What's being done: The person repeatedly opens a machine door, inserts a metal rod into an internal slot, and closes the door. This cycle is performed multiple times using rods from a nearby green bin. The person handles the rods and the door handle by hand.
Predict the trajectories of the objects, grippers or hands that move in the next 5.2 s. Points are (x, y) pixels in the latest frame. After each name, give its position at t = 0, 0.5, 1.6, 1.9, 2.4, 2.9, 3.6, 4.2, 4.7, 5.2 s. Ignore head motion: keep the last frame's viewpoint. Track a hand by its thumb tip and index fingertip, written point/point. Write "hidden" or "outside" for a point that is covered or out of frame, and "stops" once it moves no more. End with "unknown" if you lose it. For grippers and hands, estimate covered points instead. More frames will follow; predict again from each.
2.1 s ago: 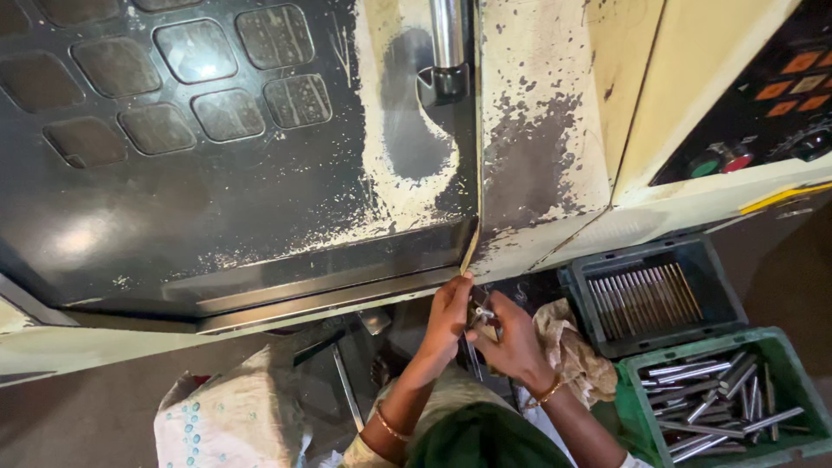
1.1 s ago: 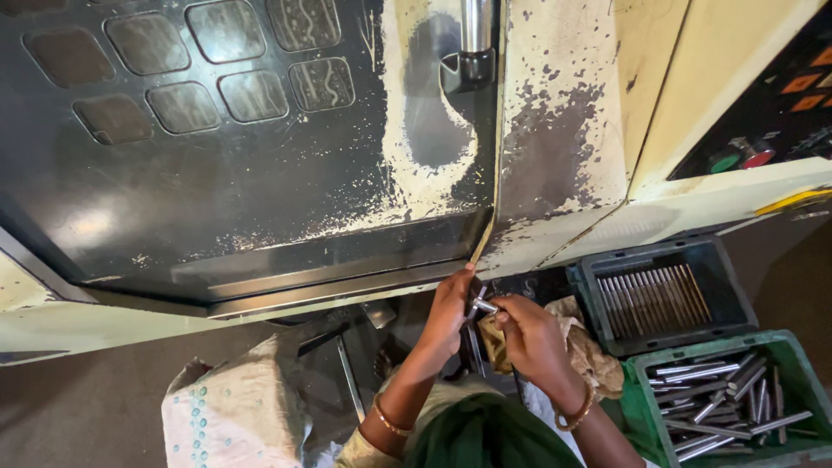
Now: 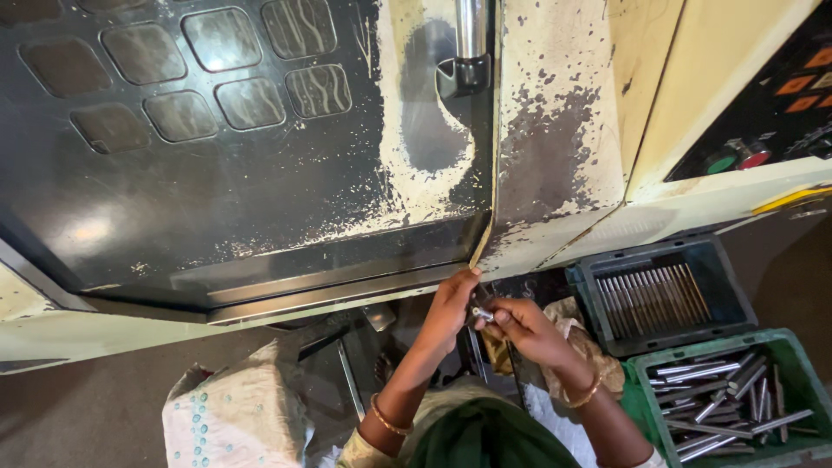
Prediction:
shiny machined metal rod: (485, 316) (507, 293) (484, 307) (485, 310) (484, 304) (510, 321) (478, 308) (478, 314) (481, 305) (491, 309)
small metal gauge: (472, 304) (463, 289) (472, 296) (477, 296) (475, 291) (462, 291) (466, 299) (467, 301) (472, 294) (483, 295)
left hand: (474, 272)/(481, 289) (452, 259)/(457, 282) (469, 263)/(474, 284) (474, 266)/(482, 287) (474, 268)/(482, 281) (462, 261)/(464, 273) (466, 270)/(475, 283) (467, 269)/(471, 288) (465, 270)/(476, 287) (483, 274)/(488, 290)
right hand: (489, 312)/(479, 326) (511, 303)/(519, 293) (501, 309)/(492, 310) (501, 307)/(488, 311) (464, 314)/(485, 313) (478, 309)/(509, 322) (490, 312)/(485, 306) (487, 314)/(482, 323) (490, 308)/(480, 307) (474, 318)/(482, 315)

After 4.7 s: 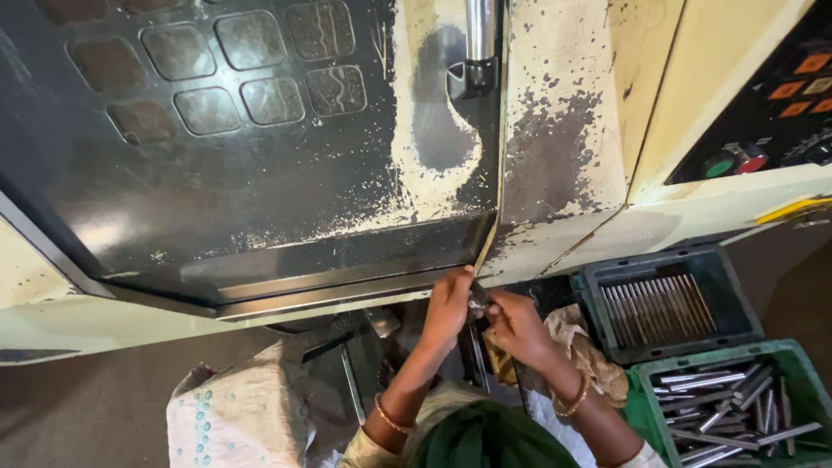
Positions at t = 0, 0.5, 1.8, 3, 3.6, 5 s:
shiny machined metal rod: (484, 304) (494, 310) hidden (661, 282) (727, 274) hidden
small metal gauge: (474, 294) (486, 296) (429, 301) (415, 304) (398, 320) (399, 337)
left hand: (468, 270)/(479, 288) (486, 275)/(491, 292) (420, 284)/(428, 300) (410, 286)/(414, 302) (390, 303)/(399, 311) (407, 329)/(399, 323)
right hand: (492, 308)/(482, 306) (476, 317)/(484, 315) (636, 288)/(638, 288) (657, 289)/(659, 291) (713, 281)/(721, 274) (600, 309)/(599, 307)

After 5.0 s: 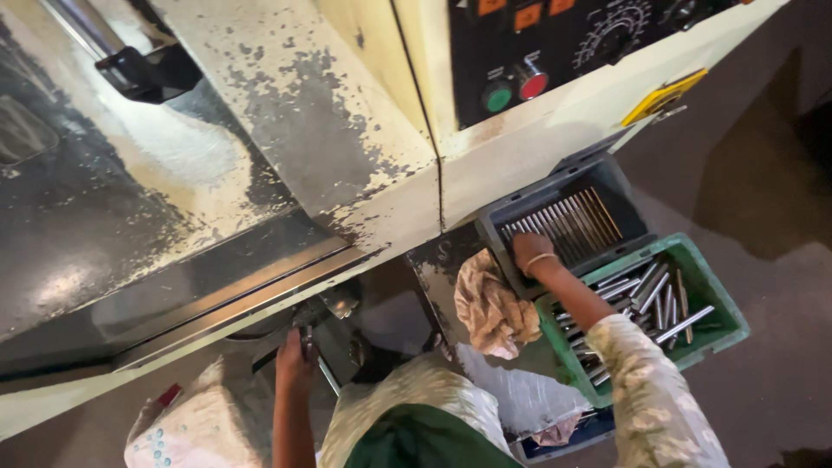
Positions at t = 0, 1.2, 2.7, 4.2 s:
small metal gauge: (307, 342) (311, 340) (326, 328) (434, 271)
left hand: (311, 333)/(306, 327) (298, 332)/(309, 336) (314, 314)/(325, 318) (449, 282)/(444, 280)
right hand: (519, 249)/(519, 247) (517, 255)/(502, 228) (535, 231)/(547, 202) (631, 273)/(645, 272)

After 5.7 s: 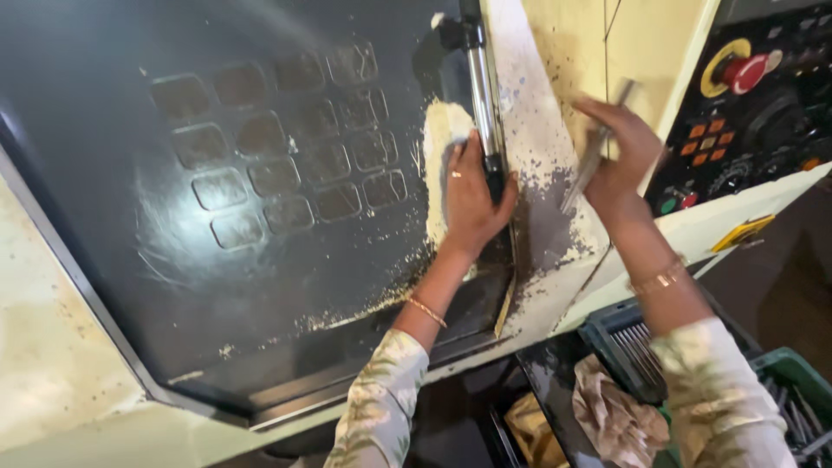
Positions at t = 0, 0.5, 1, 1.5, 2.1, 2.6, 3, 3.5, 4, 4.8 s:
dull steel rod: (597, 147) (527, 103) (529, 94) (530, 99) (533, 101) (536, 104) (541, 105) stops
left hand: (515, 174)/(474, 133) (498, 177)/(465, 138) (495, 179)/(467, 142) (496, 188)/(474, 149) (499, 187)/(472, 153) (522, 199)/(469, 156) (513, 199)/(469, 160) (509, 199)/(471, 161) stops
right hand: (590, 120)/(584, 106) (518, 84)/(519, 73) (519, 75)/(521, 64) (519, 79)/(523, 66) (524, 84)/(528, 72) (527, 82)/(530, 75) (533, 82)/(534, 76) (534, 81)/(536, 74) (533, 80)/(536, 73) (538, 85)/(542, 74)

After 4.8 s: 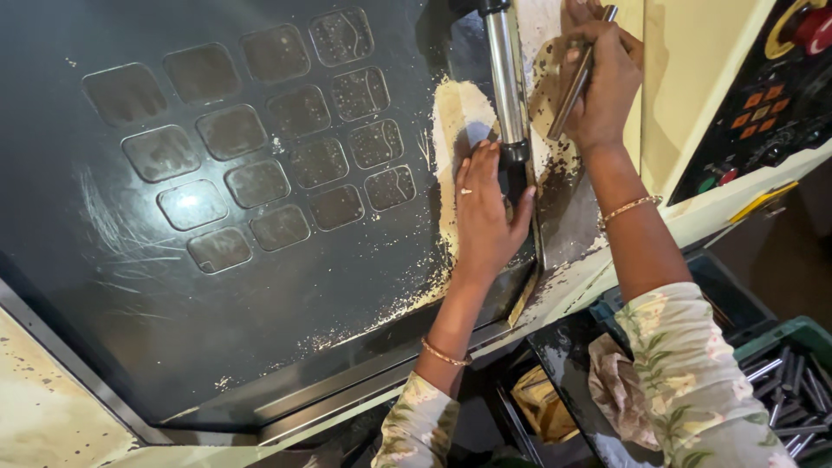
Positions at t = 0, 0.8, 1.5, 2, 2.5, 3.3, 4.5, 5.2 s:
dull steel rod: (582, 73) (579, 72) (578, 76) (565, 69) (564, 58) (561, 64) stops
right hand: (573, 48)/(576, 35) (569, 49)/(571, 29) (572, 53)/(571, 32) (562, 40)/(559, 24) (553, 32)/(553, 16) (558, 35)/(554, 24) (557, 42)/(555, 29) (555, 44)/(556, 32)

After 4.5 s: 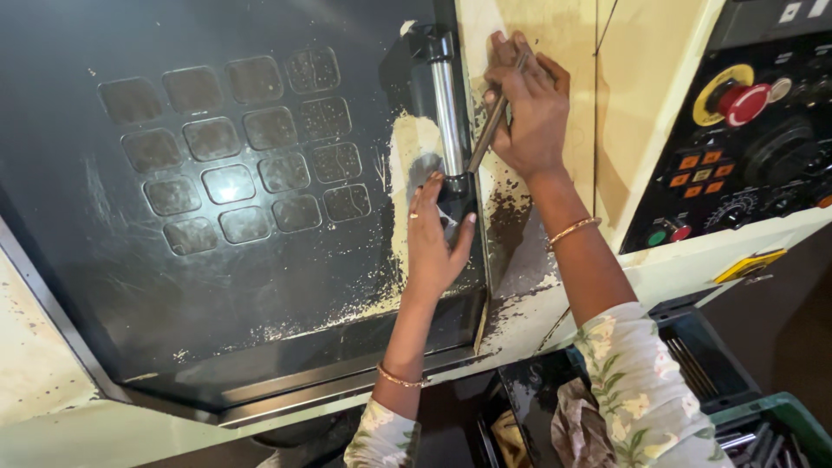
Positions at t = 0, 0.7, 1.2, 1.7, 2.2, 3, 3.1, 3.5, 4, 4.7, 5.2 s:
dull steel rod: (497, 112) (496, 113) (497, 113) (498, 114) (498, 115) (500, 114) (499, 114) (499, 113) (508, 115) (511, 118) (517, 119)

